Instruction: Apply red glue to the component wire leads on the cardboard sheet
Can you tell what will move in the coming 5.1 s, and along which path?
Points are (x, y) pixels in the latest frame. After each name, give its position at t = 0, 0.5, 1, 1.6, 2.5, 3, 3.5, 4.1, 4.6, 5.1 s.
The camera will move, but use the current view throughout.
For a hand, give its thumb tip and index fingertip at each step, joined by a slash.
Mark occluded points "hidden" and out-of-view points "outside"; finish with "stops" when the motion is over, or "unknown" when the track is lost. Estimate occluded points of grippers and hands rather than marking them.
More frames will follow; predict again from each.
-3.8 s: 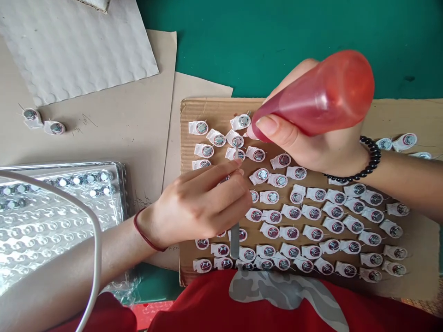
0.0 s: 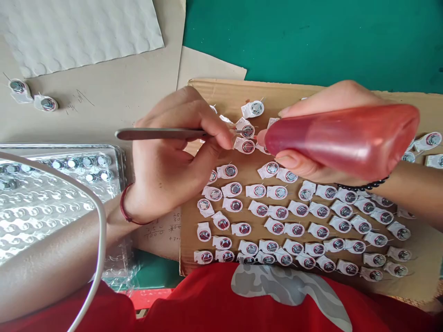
red glue squeeze bottle: (341, 139) (352, 130) (353, 127) (355, 126) hidden hidden hidden hidden hidden (371, 14)
metal tweezers: (176, 134) (173, 132) (172, 130) (171, 130) (167, 129) (147, 115) (147, 164) (243, 167) (246, 168) (253, 172)
left hand: (217, 137)/(226, 147) (217, 135)/(226, 147) (217, 136)/(227, 147) (220, 138)/(227, 146) (218, 131)/(226, 146) (212, 136)/(221, 135) (210, 138)/(236, 144) (259, 149)/(264, 150) (257, 154)/(260, 153) (258, 164)/(260, 159)
right hand: (269, 159)/(295, 156) (273, 152)/(288, 155) (278, 148)/(282, 152) (281, 143)/(285, 149) unknown

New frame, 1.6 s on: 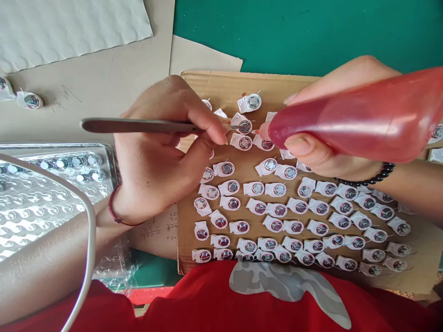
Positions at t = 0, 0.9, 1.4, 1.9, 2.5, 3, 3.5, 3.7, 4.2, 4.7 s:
red glue squeeze bottle: (359, 118) hidden hidden hidden hidden hidden outside outside (358, 15) (355, 19)
metal tweezers: (159, 126) (154, 125) (129, 109) hidden (238, 164) (242, 166) (249, 170) (251, 170) stops
left hand: (214, 134)/(221, 143) (212, 126)/(220, 143) (205, 132)/(213, 131) (201, 134)/(228, 140) (255, 146)/(260, 146) (253, 151)/(257, 150) (255, 161)/(257, 156) (255, 163)/(258, 158) (257, 163)/(258, 158) (259, 162)/(259, 159)

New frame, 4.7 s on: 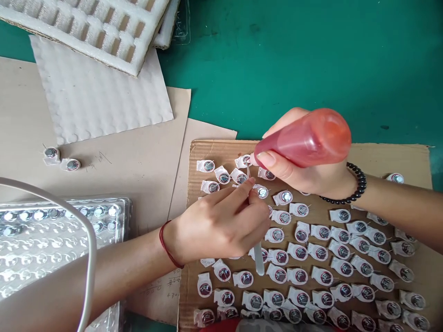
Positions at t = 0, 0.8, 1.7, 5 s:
red glue squeeze bottle: (305, 140) (304, 136) (310, 131) (328, 138)
metal tweezers: (255, 223) (254, 223) (254, 222) (211, 193)
left hand: (259, 216)/(259, 212) (258, 215)/(259, 211) (254, 211)/(257, 211) (233, 179)/(245, 191)
right hand: (256, 161)/(275, 157) (254, 158)/(279, 155) (262, 149)/(272, 148) (280, 151)/(303, 157)

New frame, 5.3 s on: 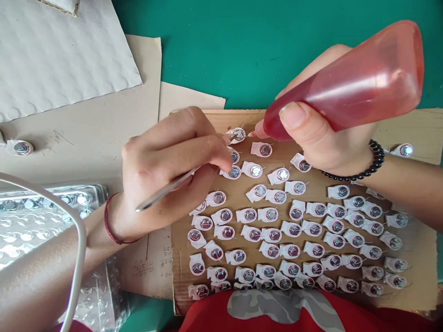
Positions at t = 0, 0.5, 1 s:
red glue squeeze bottle: (346, 85) (349, 80) (348, 73)
right hand: (275, 115)/(299, 124) (277, 109)/(281, 121) (281, 103)/(283, 123)

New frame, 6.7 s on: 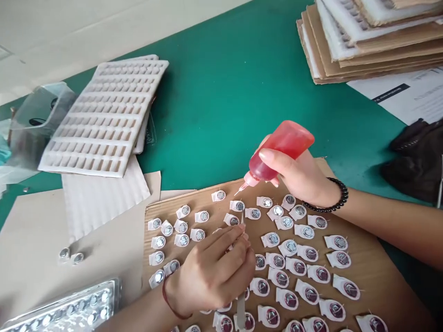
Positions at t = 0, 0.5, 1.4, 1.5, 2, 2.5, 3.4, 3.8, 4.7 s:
red glue squeeze bottle: (280, 150) (275, 164) (263, 191) (263, 191) (263, 189) (266, 189) (272, 182) (276, 197) (261, 166)
metal tweezers: (242, 272) (241, 275) (243, 275) (243, 275) (242, 273) (241, 271) (231, 267) (205, 228) (198, 236)
left hand: (248, 258)/(254, 254) (244, 258)/(249, 252) (246, 258)/(246, 254) (246, 258)/(247, 255) (246, 256)/(247, 254) (245, 256)/(248, 253) (237, 248)/(243, 248) (220, 221)/(229, 232) (207, 228)/(225, 234)
right hand: (257, 154)/(264, 165) (249, 175)/(260, 175) (240, 212)/(243, 200) (240, 211)/(243, 200) (241, 208)/(243, 197) (243, 206)/(244, 197) (245, 201)/(252, 194) (250, 218)/(253, 207) (254, 158)/(261, 183)

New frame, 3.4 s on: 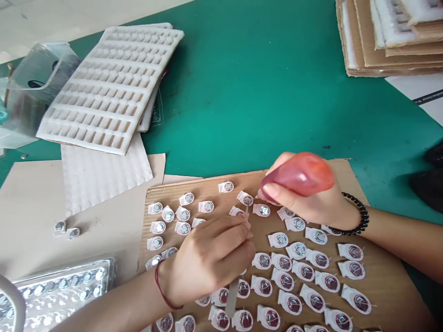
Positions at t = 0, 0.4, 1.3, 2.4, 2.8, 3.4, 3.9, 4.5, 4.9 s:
red glue squeeze bottle: (298, 176) (302, 194) (286, 157) (321, 161) (307, 186) (304, 190) (307, 184) (309, 178) (309, 177)
metal tweezers: (238, 264) (212, 218) (205, 226) (209, 222) (207, 225) stops
small white component with round metal center: (245, 198) (245, 199) (254, 195) (253, 203) stops
left hand: (246, 245)/(253, 245) (228, 213)/(239, 225) (215, 219)/(237, 228) (230, 216)/(244, 226) (232, 218)/(244, 228) (235, 219)/(244, 226) (234, 220)/(245, 228) (239, 217)/(243, 226) (235, 216)/(242, 225)
right hand: (263, 194)/(270, 188) (267, 214)/(271, 202) (279, 146)/(281, 176) (292, 164)/(290, 186) (264, 204)/(287, 196) (260, 214)/(271, 203) (265, 206)/(271, 205) (269, 194)/(274, 198) (270, 189)/(276, 199)

